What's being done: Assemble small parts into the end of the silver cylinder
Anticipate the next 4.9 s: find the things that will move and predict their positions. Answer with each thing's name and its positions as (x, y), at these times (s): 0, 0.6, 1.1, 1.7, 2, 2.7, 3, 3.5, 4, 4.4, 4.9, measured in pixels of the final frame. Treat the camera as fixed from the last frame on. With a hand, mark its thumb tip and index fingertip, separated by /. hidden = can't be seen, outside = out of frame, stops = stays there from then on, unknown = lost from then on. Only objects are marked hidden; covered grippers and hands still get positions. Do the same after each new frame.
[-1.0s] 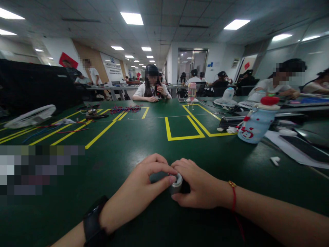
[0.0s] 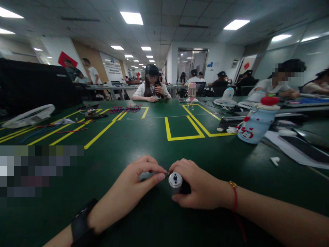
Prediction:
small metal ring nut: (167, 174) (163, 191) (162, 193) (162, 193) (162, 193) (174, 173) (174, 175) stops
left hand: (164, 174)/(168, 176) (162, 191)/(167, 193) (156, 178)/(161, 177) (125, 147)/(126, 149) (140, 164)/(141, 160) (169, 174)/(178, 172) (173, 178)/(185, 174) (155, 174)/(166, 172) (135, 150)/(138, 148) (153, 164)/(158, 160) (173, 176)/(180, 176)

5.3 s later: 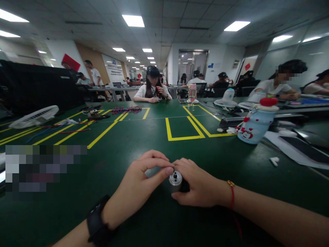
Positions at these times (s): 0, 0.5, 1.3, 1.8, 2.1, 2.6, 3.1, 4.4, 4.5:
small metal ring nut: (174, 168) (170, 177) (163, 190) (163, 190) (163, 190) (167, 176) (175, 174) (175, 177) (175, 177)
left hand: (169, 169)/(175, 170) (164, 188)/(168, 191) (123, 144)/(124, 146) (129, 150)/(130, 152) (156, 186)/(159, 175) (166, 178)/(168, 179) (172, 175)/(177, 176) (134, 147)/(135, 146) (134, 147)/(135, 147)

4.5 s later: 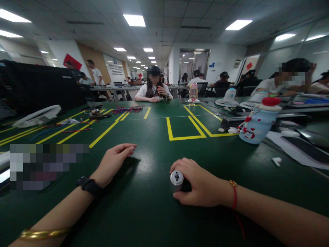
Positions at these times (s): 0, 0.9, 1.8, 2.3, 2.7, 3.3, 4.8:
small metal ring nut: (177, 176) (177, 173) (165, 188) (165, 188) (165, 188) (166, 189) (176, 175)
left hand: (136, 147)/(137, 146) (174, 172)/(180, 174) (160, 175)/(164, 174) (123, 142)/(125, 146) (131, 149)/(132, 151) (166, 190)/(169, 189) (173, 178)/(183, 172)

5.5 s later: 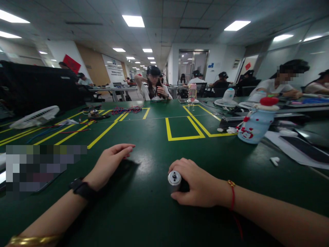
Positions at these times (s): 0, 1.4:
left hand: (134, 148)/(135, 146) (172, 172)/(177, 175)

